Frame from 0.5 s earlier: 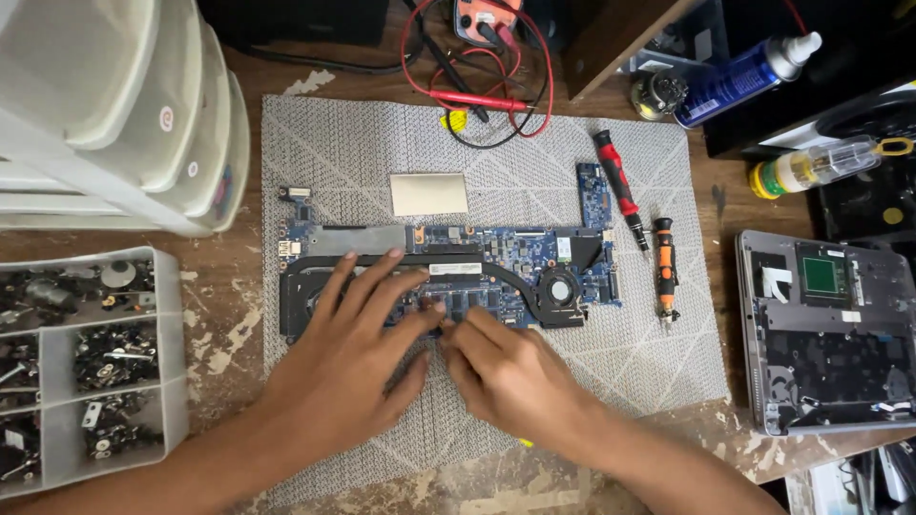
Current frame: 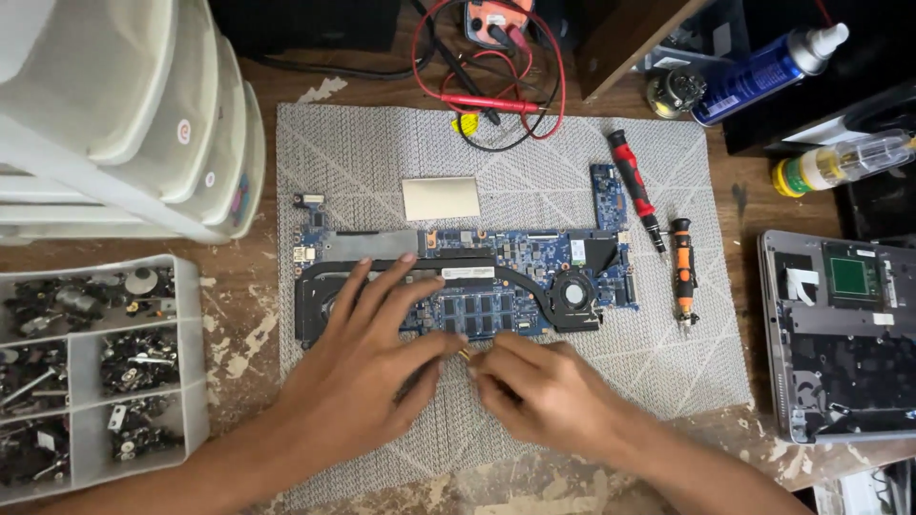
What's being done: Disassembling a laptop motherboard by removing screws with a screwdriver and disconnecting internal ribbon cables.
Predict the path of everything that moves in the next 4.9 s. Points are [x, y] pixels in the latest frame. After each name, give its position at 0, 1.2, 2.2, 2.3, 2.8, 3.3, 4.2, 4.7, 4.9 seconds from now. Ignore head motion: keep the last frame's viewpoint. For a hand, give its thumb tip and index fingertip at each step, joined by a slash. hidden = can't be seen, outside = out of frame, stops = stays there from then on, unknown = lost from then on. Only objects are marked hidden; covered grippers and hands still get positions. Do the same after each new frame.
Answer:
yellow utility knife: [479, 365] [587, 304] [644, 259] stops
silver rectangular metal shield plate: [439, 197] [439, 197] [439, 197] [439, 197] [439, 197] [446, 200] [418, 359] stops
left hand: [435, 367]/[456, 351] [445, 375]/[455, 336] [444, 366]/[455, 338] [443, 367]/[457, 338] [440, 379]/[453, 346] [431, 359]/[418, 275] [412, 342]/[418, 381] [401, 346]/[413, 383] [404, 351]/[414, 383]
right hand: [488, 368]/[478, 382] [572, 324]/[565, 341] [577, 268]/[590, 264] [569, 270]/[579, 268] [464, 226]/[456, 161] [459, 229]/[460, 221] [420, 404]/[403, 434] [414, 407]/[409, 437] [407, 414]/[403, 442]

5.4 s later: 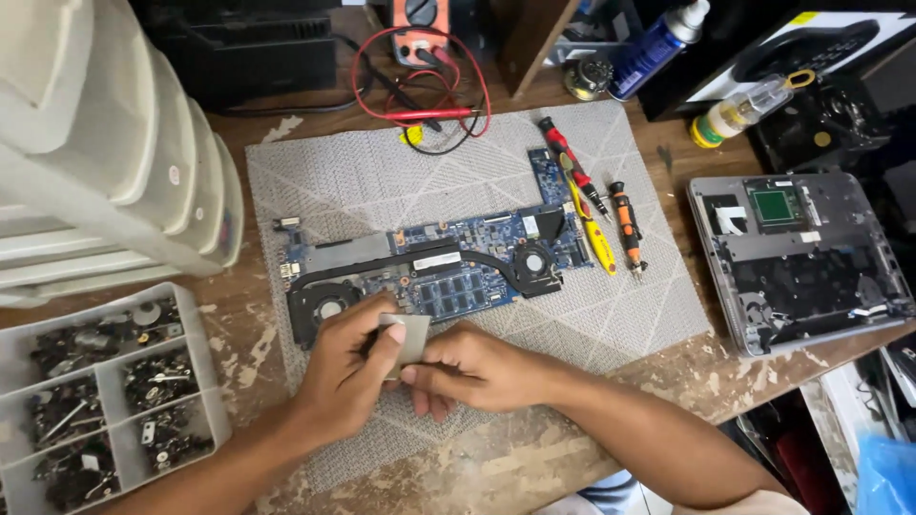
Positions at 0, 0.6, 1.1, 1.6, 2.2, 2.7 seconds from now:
left hand: [401, 328]/[401, 356] [399, 332]/[397, 358] [401, 328]/[402, 355] [395, 322]/[434, 321] [427, 333]/[433, 318] [389, 314]/[422, 302]
right hand: [404, 383]/[405, 398] [408, 383]/[415, 405] [412, 387]/[418, 402] [412, 381]/[421, 403] [418, 369]/[425, 391] [417, 360]/[431, 374]

